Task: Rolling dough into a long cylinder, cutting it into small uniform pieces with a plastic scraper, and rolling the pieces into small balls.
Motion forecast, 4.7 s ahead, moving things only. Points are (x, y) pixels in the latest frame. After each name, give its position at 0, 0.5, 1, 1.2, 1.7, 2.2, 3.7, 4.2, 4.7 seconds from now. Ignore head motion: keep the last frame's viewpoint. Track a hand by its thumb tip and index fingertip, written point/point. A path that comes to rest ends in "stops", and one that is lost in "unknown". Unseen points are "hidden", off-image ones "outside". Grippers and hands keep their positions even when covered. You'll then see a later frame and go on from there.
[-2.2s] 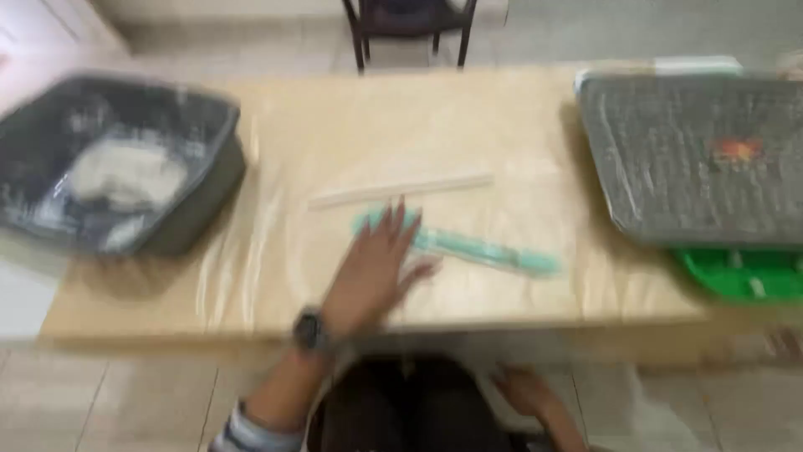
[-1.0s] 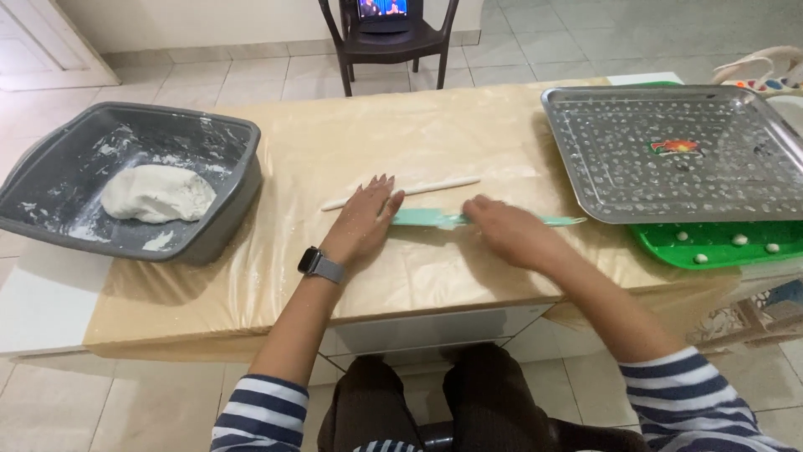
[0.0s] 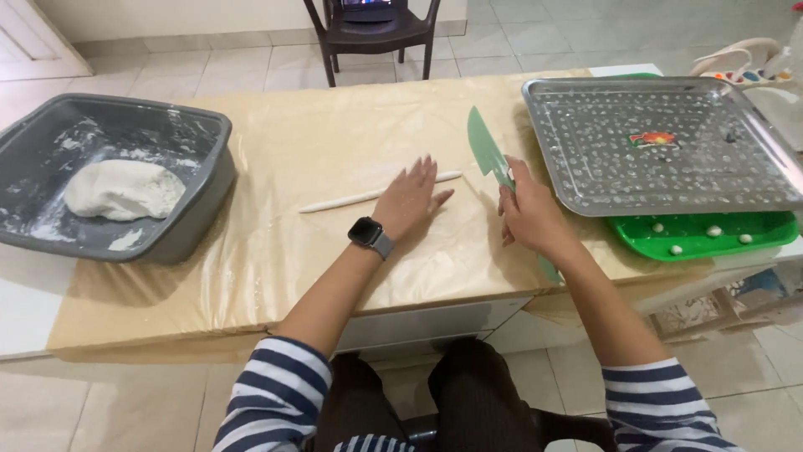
mint green plastic knife: (512, 191) (566, 195) (595, 208) (590, 213) (588, 213) (583, 219) (495, 218) (488, 223) (507, 220)
long white dough rope: (381, 193) (384, 196) (386, 197) (392, 199) (400, 203) (399, 210) (381, 201) (372, 204) (372, 204)
left hand: (450, 191)/(436, 165) (478, 129)/(453, 110) (494, 129)/(461, 103) (518, 173)/(495, 133) (533, 184)/(518, 143) (534, 194)/(519, 150) (360, 193)/(357, 182) (354, 189)/(327, 165) (351, 187)/(324, 167)
right hand: (503, 188)/(502, 162) (555, 189)/(555, 161) (585, 214)/(584, 185) (580, 219)/(578, 195) (577, 221)/(578, 193) (574, 226)/(574, 196) (489, 220)/(480, 172) (487, 220)/(478, 174) (500, 206)/(497, 172)

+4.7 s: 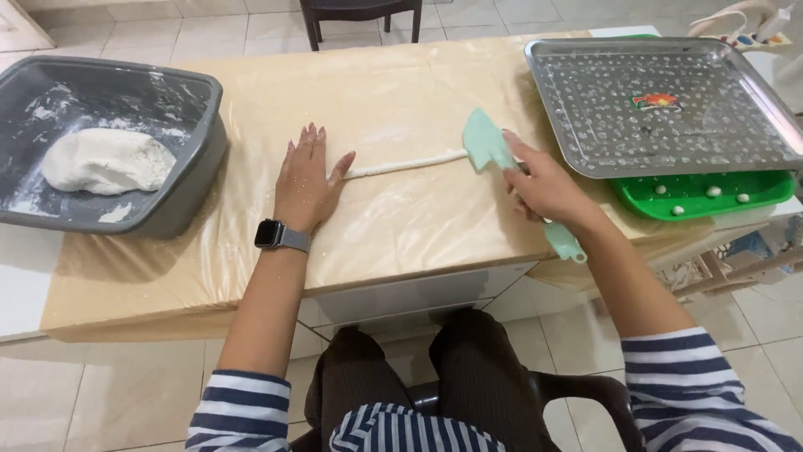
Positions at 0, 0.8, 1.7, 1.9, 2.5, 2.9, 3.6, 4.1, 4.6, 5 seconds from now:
mint green plastic knife: (519, 183) (502, 183) (509, 185) (507, 184) (489, 187) (495, 188) (483, 188) (479, 193) (480, 163) (448, 154)
left hand: (354, 154)/(323, 134) (352, 153)/(322, 137) (351, 155)/(322, 139) (351, 155)/(323, 140) (350, 154)/(322, 140) (350, 154)/(321, 141) (351, 155)/(322, 140) (351, 156)/(322, 141) (350, 139)/(327, 126) (402, 127)/(389, 94)
right hand: (509, 171)/(505, 136) (491, 186)/(483, 140) (495, 178)/(486, 139) (493, 181)/(486, 136) (481, 187)/(472, 140) (483, 182)/(480, 145) (474, 184)/(466, 143) (470, 194)/(461, 148) (471, 169)/(455, 132) (445, 162)/(428, 151)

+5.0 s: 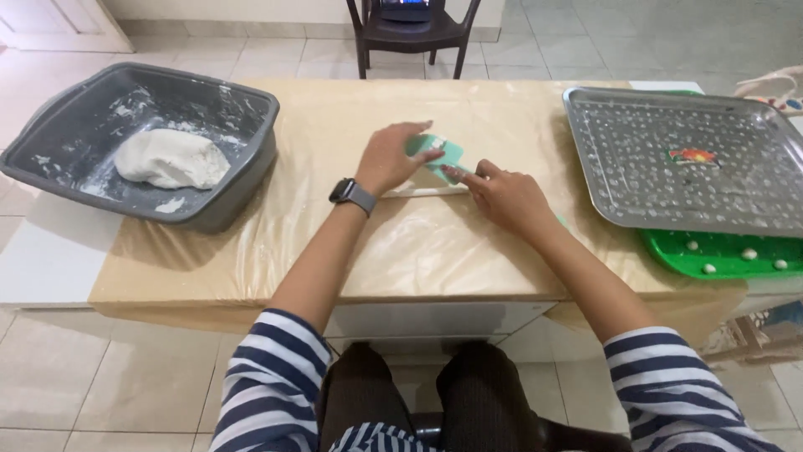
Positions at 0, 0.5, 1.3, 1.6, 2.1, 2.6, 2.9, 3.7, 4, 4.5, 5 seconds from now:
mint green plastic knife: (479, 183) (472, 164) (485, 127) (482, 137) (500, 128) (506, 130) (500, 125) (482, 116) (473, 115) (477, 120) (533, 176)
small white dough piece: hidden hidden hidden hidden hidden hidden hidden hidden hidden (458, 144) (475, 155)
small white dough piece: hidden hidden hidden hidden hidden hidden hidden hidden hidden (422, 149) (440, 143)
small white dough piece: hidden hidden hidden hidden hidden hidden hidden hidden hidden (420, 154) (437, 155)
left hand: (439, 153)/(430, 123) (436, 118)/(430, 121) (444, 143)/(441, 122) (443, 152)/(448, 129) (439, 144)/(437, 130) (433, 139)/(433, 132) (446, 138)/(434, 123) (447, 137)/(424, 127) (448, 134)/(429, 132) (433, 154)/(435, 134) (429, 144)/(422, 137)
right hand: (476, 190)/(460, 179) (466, 169)/(452, 165) (451, 129)/(475, 132) (445, 139)/(474, 137) (463, 127)/(489, 128) (472, 135)/(496, 131) (458, 148)/(487, 127) (447, 153)/(471, 127) (443, 152)/(462, 130) (456, 149)/(469, 133) (514, 176)/(522, 184)

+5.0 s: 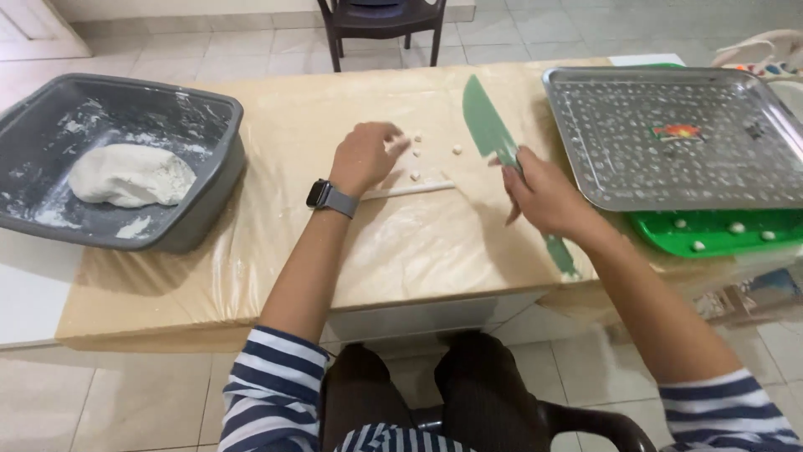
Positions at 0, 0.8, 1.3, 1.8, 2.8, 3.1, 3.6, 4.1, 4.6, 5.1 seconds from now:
mint green plastic knife: (517, 173) (514, 225) (489, 224) (479, 225) (473, 222) (469, 224) (470, 220) (465, 224) (462, 225) (455, 230)
left hand: (407, 143)/(400, 136) (416, 159)/(411, 154) (383, 167)/(379, 165) (381, 173)/(378, 171) (394, 186)/(387, 183) (395, 186)/(388, 182) (393, 187)/(387, 182) (395, 187)/(388, 182) (388, 178)/(384, 178) (385, 178)/(383, 178)
right hand: (498, 174)/(506, 182) (501, 219)/(507, 220) (479, 214)/(489, 212) (474, 219)/(483, 220) (466, 213)/(476, 221) (462, 215)/(471, 224) (460, 211)/(470, 221) (453, 210)/(465, 222) (455, 216)/(463, 226) (448, 222)/(455, 231)

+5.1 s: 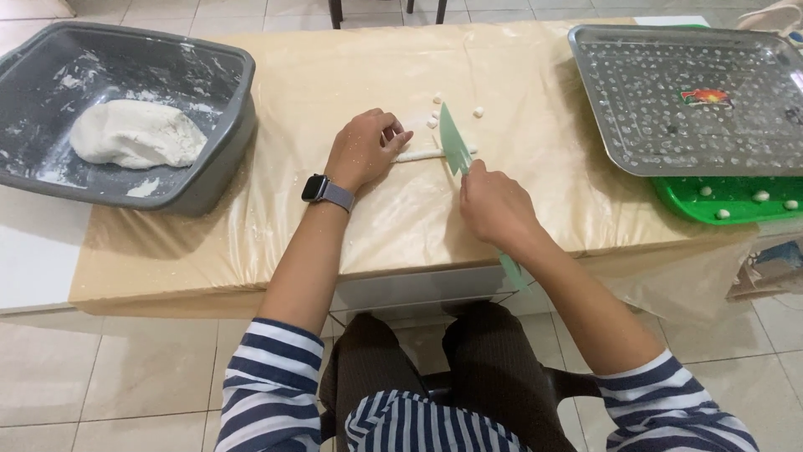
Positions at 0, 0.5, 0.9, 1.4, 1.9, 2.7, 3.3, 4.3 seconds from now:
mint green plastic knife: (478, 192) (524, 173) (485, 186) (470, 192) (481, 179) (456, 192) (457, 189) (445, 192)
left hand: (404, 138)/(402, 138) (391, 114)/(384, 111) (394, 163)/(387, 143) (394, 169)/(385, 149) stops
right hand: (472, 183)/(477, 194) (507, 150)/(510, 170) (473, 172)/(478, 187) (461, 185)/(470, 193) (470, 168)/(478, 177) (448, 188)/(455, 191) (443, 180)/(451, 188) (432, 181)/(443, 193)

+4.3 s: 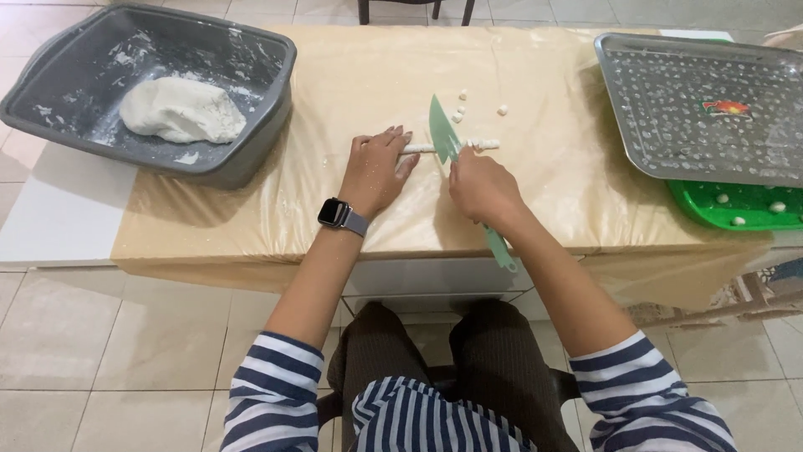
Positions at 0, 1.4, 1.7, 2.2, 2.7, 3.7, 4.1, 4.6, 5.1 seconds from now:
mint green plastic knife: (468, 181) (449, 186) (460, 169) (441, 183) (441, 186) (431, 184) (436, 182) (428, 182) (427, 183)
left hand: (417, 157)/(411, 138) (391, 135)/(369, 111) (390, 134)/(369, 112) (390, 135)/(369, 115) (390, 134)/(369, 112) (364, 144)/(341, 122) stops
right hand: (456, 169)/(465, 182) (446, 181)/(452, 177) (453, 157)/(460, 164) (435, 176)/(444, 184) (439, 187)/(440, 193) (425, 178)/(431, 184) (428, 174)/(434, 184) (419, 168)/(428, 180) (417, 181)/(426, 198)

